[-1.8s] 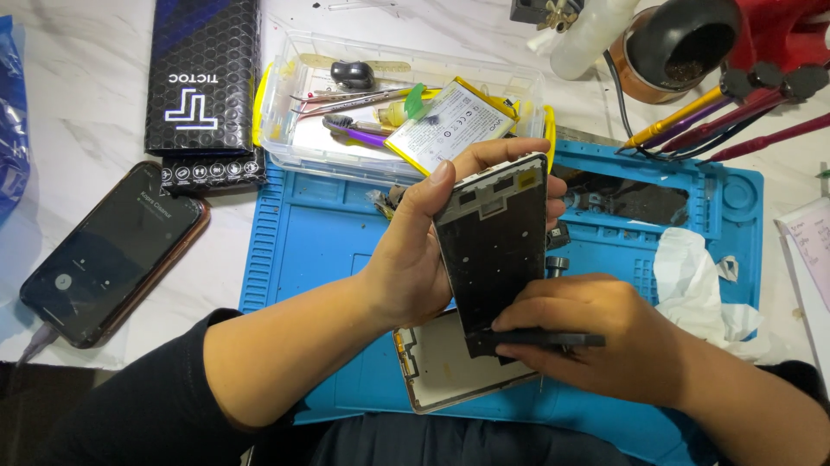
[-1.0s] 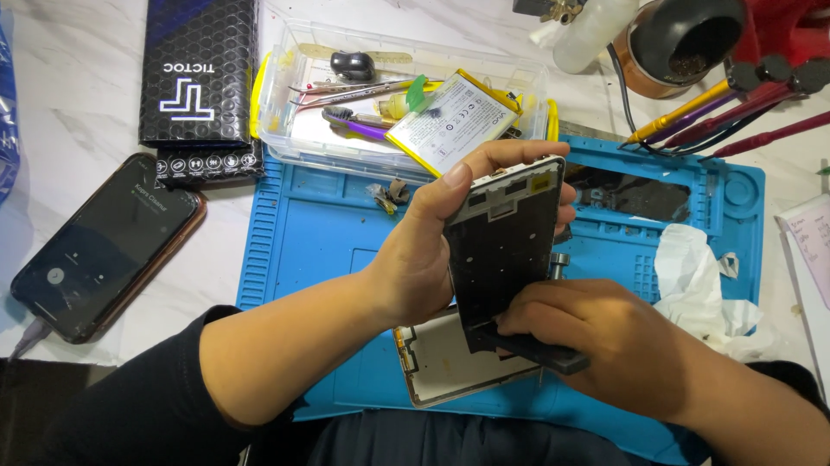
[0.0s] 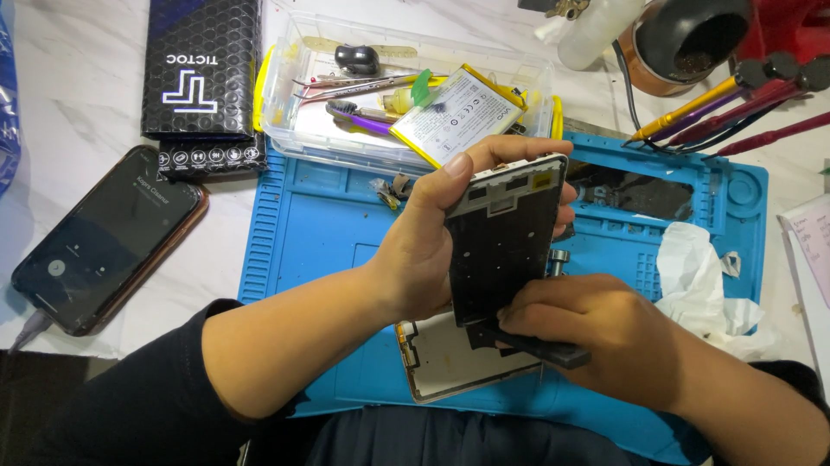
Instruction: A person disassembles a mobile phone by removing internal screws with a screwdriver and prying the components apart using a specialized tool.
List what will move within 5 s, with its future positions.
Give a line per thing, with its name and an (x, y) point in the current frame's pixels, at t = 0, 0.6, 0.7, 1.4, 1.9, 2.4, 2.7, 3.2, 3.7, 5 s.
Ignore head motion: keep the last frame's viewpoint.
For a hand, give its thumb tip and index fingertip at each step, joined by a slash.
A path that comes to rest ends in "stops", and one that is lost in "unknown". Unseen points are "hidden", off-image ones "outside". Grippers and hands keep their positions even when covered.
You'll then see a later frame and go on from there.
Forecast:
black phone frame with white rim: (503, 241) (504, 242) (501, 239) (501, 241) (519, 244) (521, 246) (519, 252) (507, 233) (504, 236) (502, 238)
black-handled pry tool: (532, 344) (523, 350) (537, 344) (618, 297) (698, 269) (634, 301) (632, 315) (639, 294) (627, 298) (672, 248)
left hand: (467, 159)/(556, 152) (465, 160)/(556, 154) (463, 162)/(553, 153) (464, 159)/(550, 153) (463, 153)/(550, 141) (473, 168)/(548, 145) (472, 168)/(542, 149) (459, 157)/(530, 135) (454, 152)/(527, 131) (447, 152)/(522, 130)
right hand: (515, 340)/(503, 329) (505, 346)/(501, 340) (515, 344)/(509, 336) (554, 316)/(563, 294) (630, 242)/(672, 224) (590, 272)/(592, 254) (584, 274)/(587, 276) (583, 273)/(578, 266) (574, 281)/(572, 280) (607, 230)/(604, 226)

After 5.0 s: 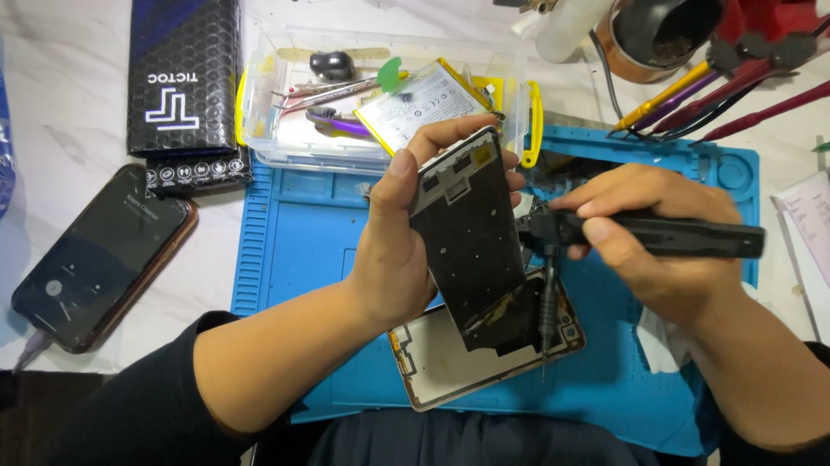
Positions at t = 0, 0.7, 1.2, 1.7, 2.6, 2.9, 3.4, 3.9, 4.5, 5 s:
black phone frame with white rim: (471, 236) (488, 248) (483, 263) (484, 262) (485, 246) (497, 253) (526, 270) (548, 272) (564, 290) (542, 266)
black-handled pry tool: (646, 236) (581, 314) (630, 260) (632, 230) (650, 256) (643, 268) (632, 283) (643, 293) (650, 304) (630, 307)
left hand: (406, 153)/(486, 126) (415, 185)/(491, 135) (414, 211)/(491, 149) (411, 194)/(493, 150) (402, 164)/(494, 133) (433, 173)/(507, 136) (484, 264)/(534, 153) (554, 361)/(557, 165) (552, 396)/(578, 179) (543, 357)/(545, 160)
right hand: (582, 221)/(579, 217) (540, 276)/(549, 268) (566, 247)/(566, 237) (576, 235)/(574, 222) (579, 241)/(595, 227) (577, 247)/(595, 229) (576, 260)/(601, 243) (583, 259)/(624, 247) (602, 273)/(640, 263) (585, 275)/(600, 265)

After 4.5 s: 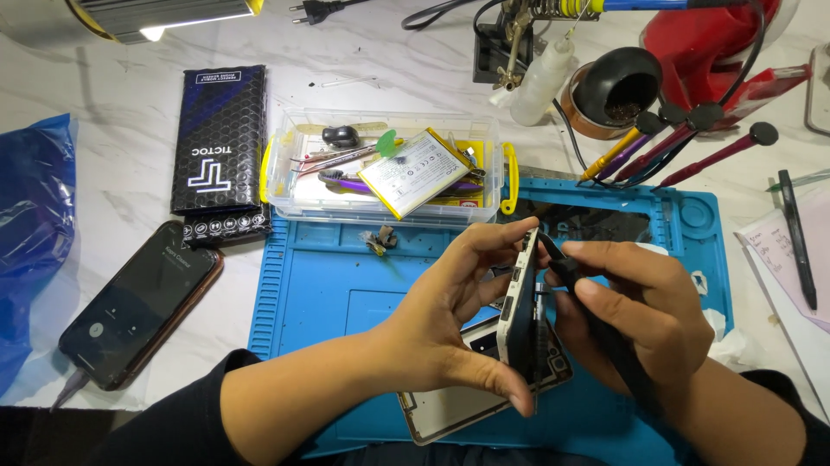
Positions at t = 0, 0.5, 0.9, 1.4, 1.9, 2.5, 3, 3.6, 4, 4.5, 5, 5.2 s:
black phone frame with white rim: (521, 313) (507, 296) (517, 306) (514, 301) (517, 309) (517, 300) (516, 307) (520, 291) (502, 305) (493, 314) (483, 310) (483, 311)
black-handled pry tool: (602, 326) (587, 330) (596, 327) (609, 341) (607, 350) (629, 321) (633, 282) (663, 284) (674, 239) (646, 227) (618, 230) (603, 233)
left hand: (514, 401)/(530, 225) (509, 371)/(507, 210) (513, 392)/(521, 218) (513, 387)/(519, 218) (519, 393)/(523, 223) (527, 381)/(522, 223) (530, 377)/(523, 224) (508, 324)/(530, 207) (491, 264)/(542, 221) (493, 258)/(543, 239) (485, 252)/(533, 227) (484, 249)/(536, 226)
right hand: (564, 302)/(588, 291) (549, 304)/(559, 295) (555, 297)/(573, 286) (558, 310)/(568, 304) (558, 309)/(566, 301) (565, 302)/(573, 301) (566, 283)/(579, 281) (586, 288)/(608, 254) (605, 257)/(632, 227) (585, 266)/(655, 206) (564, 268)/(619, 219) (552, 274)/(601, 221)

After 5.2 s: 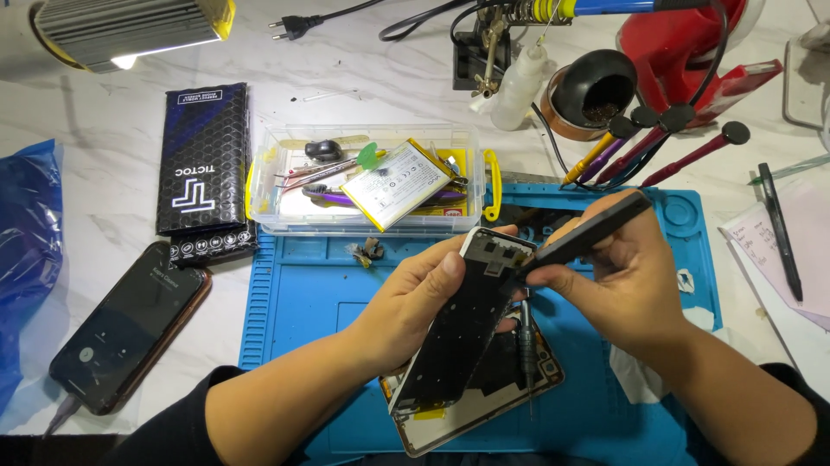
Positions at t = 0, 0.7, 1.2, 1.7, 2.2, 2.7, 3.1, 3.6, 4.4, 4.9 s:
black-handled pry tool: (580, 237) (561, 263) (572, 289) (589, 245) (573, 243) (621, 259) (628, 250) (611, 252) (630, 267) (622, 267)
left hand: (458, 259)/(513, 232) (454, 254)/(505, 229) (445, 245)/(502, 225) (450, 247)/(501, 233) (445, 238)/(497, 243) (452, 252)/(507, 233) (461, 263)/(517, 248) (474, 270)/(518, 271) (470, 268)/(521, 256) (478, 284)/(522, 263)
right hand: (532, 279)/(577, 224) (514, 304)/(557, 255) (512, 323)/(534, 304) (533, 285)/(587, 239) (522, 288)/(569, 240) (546, 286)/(612, 249) (552, 272)/(626, 242) (545, 280)/(609, 241) (550, 291)/(621, 255) (545, 293)/(612, 256)

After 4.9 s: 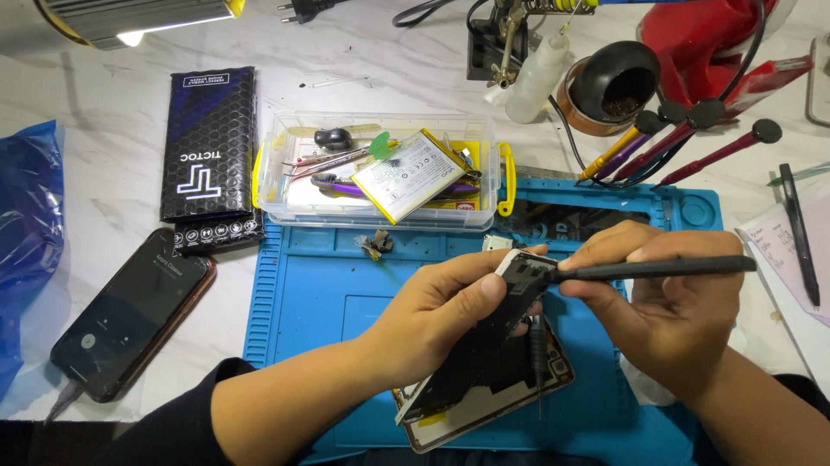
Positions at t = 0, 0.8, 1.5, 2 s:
black-handled pry tool: (651, 269) (632, 259) (659, 265) (647, 261)
left hand: (499, 283)/(542, 262) (506, 273)/(539, 293) (491, 265)/(541, 250) (496, 276)/(544, 255)
right hand: (566, 294)/(642, 258) (563, 299)/(611, 254) (571, 287)/(652, 251) (566, 295)/(633, 254)

